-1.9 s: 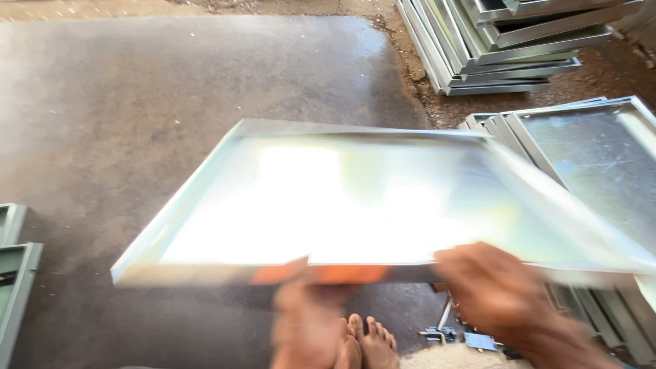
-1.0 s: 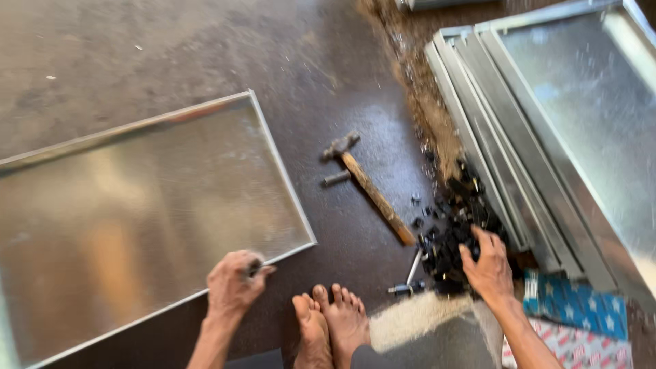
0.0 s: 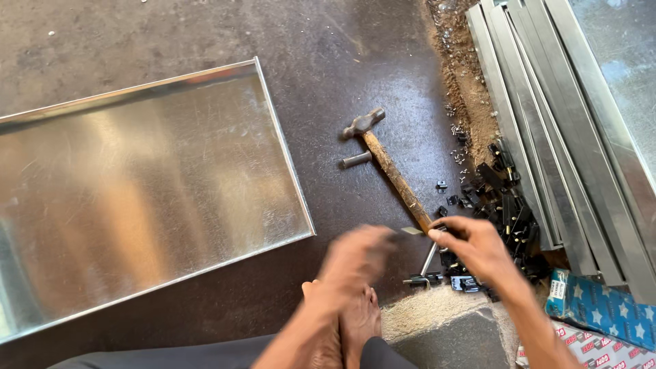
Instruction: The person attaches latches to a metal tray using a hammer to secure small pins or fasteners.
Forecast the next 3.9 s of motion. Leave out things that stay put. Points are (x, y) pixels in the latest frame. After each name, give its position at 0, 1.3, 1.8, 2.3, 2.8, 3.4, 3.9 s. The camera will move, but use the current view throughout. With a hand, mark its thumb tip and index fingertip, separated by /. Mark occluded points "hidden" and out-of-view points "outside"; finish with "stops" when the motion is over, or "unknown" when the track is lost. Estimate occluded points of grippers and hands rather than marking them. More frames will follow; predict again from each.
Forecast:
shallow galvanized metal tray: (138, 195) (138, 195) (154, 184) stops
wooden-handled hammer: (391, 172) (391, 172) (391, 172) (391, 172) (382, 216) (347, 230) (388, 201)
black latch with brass bolt: (412, 232) (294, 204) (313, 199) (314, 201) (313, 200) (307, 203) (312, 199)
left hand: (376, 243)/(390, 231) (285, 215)/(281, 203) (304, 211)/(300, 199) (305, 211)/(302, 199) (305, 209)/(302, 201) (299, 210)/(299, 206) (304, 208)/(300, 200)
right hand: (434, 240)/(434, 234) (313, 200)/(314, 188) (326, 209)/(329, 205) (378, 197)/(401, 179) (395, 250)/(392, 259) (365, 254)/(374, 265) (392, 231)/(404, 250)

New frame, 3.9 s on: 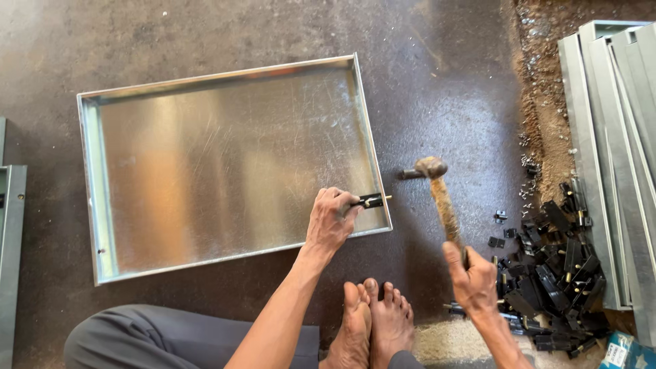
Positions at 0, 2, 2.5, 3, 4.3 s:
wooden-handled hammer: (446, 215) hidden (459, 178) (473, 202) (467, 239)
thin silver punch: hidden hidden hidden (466, 271) (379, 189)

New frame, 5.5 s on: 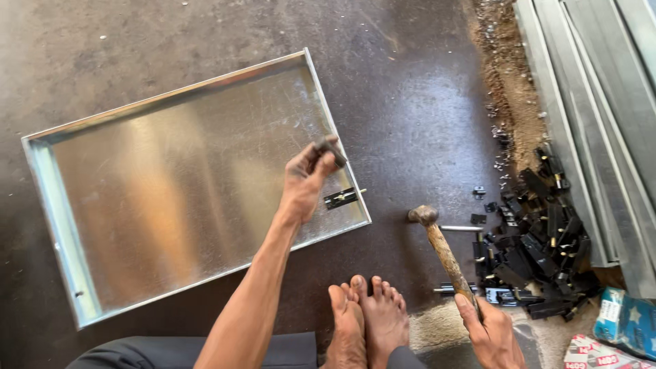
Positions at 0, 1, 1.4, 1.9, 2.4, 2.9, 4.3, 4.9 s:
wooden-handled hammer: (447, 261) (404, 219) (402, 222) (462, 249) (462, 249) (462, 249) (415, 246) (403, 245)
black latch with brass bolt: (341, 198) (341, 198) (341, 198) (341, 198) (341, 198) (333, 163) (345, 196) (345, 196)
short thick dark steel punch: (331, 152) (345, 185) (349, 182) (443, 309) stops
left hand: (329, 156)/(334, 141) (347, 189)/(351, 181) (347, 187)/(351, 181) (336, 214)/(331, 196) (330, 239)/(315, 229) (315, 211)/(298, 205) (336, 242)/(328, 237) (336, 228)/(326, 227)
right hand: (464, 297)/(467, 321) (417, 262)/(421, 281) (412, 262)/(424, 274) (492, 217)/(494, 216) (512, 174)/(517, 177) (338, 215)/(346, 199) (416, 286)/(419, 313) (411, 279)/(415, 305)

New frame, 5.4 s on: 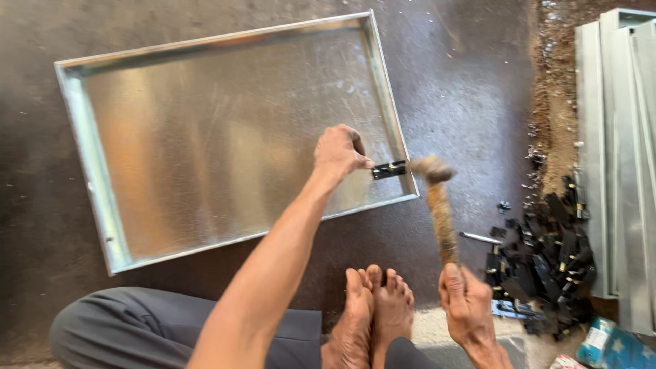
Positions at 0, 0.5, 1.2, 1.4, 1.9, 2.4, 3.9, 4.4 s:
wooden-handled hammer: (443, 223) (462, 213) (468, 241) (515, 258) (522, 268) (532, 273) (419, 228) (437, 218)
thin silver punch: (480, 238) (480, 238) (480, 238) (480, 238) (422, 217) (461, 230) (352, 129) (359, 128)
left hand: (372, 165)/(362, 153) (368, 165)/(362, 157) (368, 166)/(370, 159) (422, 195)/(439, 185) (438, 213)/(453, 199) (471, 251)/(444, 227) (366, 155)/(350, 146) (369, 159)/(350, 139)
right hand: (450, 268)/(442, 291) (464, 269)/(451, 282) (467, 284)/(452, 290) (503, 300)/(483, 299) (516, 320)/(493, 317) (522, 322)/(499, 325) (434, 271)/(431, 296) (447, 265)/(436, 283)

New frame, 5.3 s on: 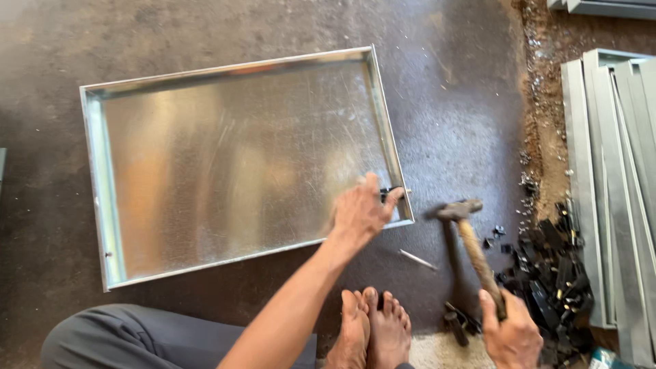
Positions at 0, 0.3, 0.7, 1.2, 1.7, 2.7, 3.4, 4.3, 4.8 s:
shallow galvanized metal tray: (244, 169) (244, 169) (309, 192) (174, 110) (248, 156) (226, 190) stops
black latch with brass bolt: (391, 195) (391, 195) (266, 147) outside (112, 88) (124, 115) stops
black latch with brass bolt: hidden hidden hidden hidden hidden (554, 228) (445, 128) (367, 91) (368, 91)
left hand: (401, 190)/(373, 188) (379, 199)/(362, 189) (429, 212)/(404, 208) (162, 196)/(109, 131) (312, 243)/(298, 232) (439, 242)/(432, 238) (409, 171)/(408, 157) (344, 124)/(349, 119) (350, 128)/(348, 116)
right hand: (485, 296)/(500, 291) (414, 280)/(424, 261) (396, 267)/(403, 247) (381, 233)/(391, 214) (354, 264)/(357, 252) (554, 242)/(561, 236) (476, 228)/(479, 223) (512, 155)/(512, 154) (382, 110)/(380, 99)

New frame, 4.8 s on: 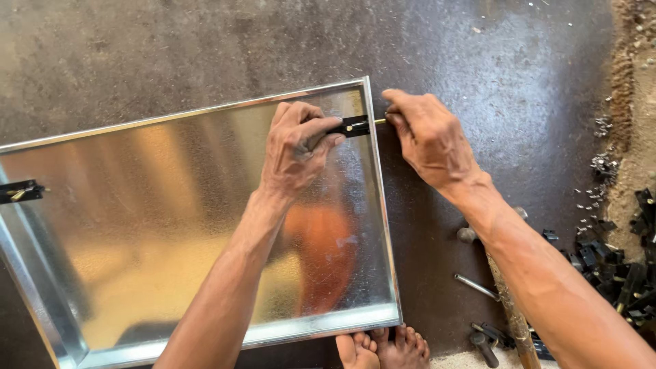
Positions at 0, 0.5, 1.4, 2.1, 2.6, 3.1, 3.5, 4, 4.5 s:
shallow galvanized metal tray: (200, 231) (217, 226) (211, 249) stops
wooden-handled hammer: (510, 297) (510, 297) (493, 237) (423, 169) outside (514, 209) (577, 158) (522, 177) (567, 235)
black latch with brass bolt: (20, 192) (44, 180) (43, 189) (43, 189) (43, 189) (43, 189) (43, 189) (43, 189) hidden
black latch with brass bolt: (353, 126) (376, 127) (385, 143) (376, 147) (392, 156) stops
thin silver punch: (476, 286) (476, 286) (476, 286) (476, 286) (518, 194) (470, 162) (427, 133) (366, 92) (460, 187)
left hand: (342, 139)/(338, 122) (358, 138)/(354, 121) (368, 141)/(362, 129) (366, 142)/(358, 139) (496, 195)/(503, 189) (395, 120)/(406, 102) (386, 123)/(396, 108) (377, 115)/(388, 97) (468, 359)/(468, 352)
right hand: (388, 119)/(384, 100) (384, 145)/(392, 142) (493, 292)/(491, 272) (448, 214)/(452, 226) (631, 268)/(589, 280) (531, 270)/(514, 292) (544, 260)/(512, 259) (533, 251)/(524, 279) (581, 300)/(563, 325)

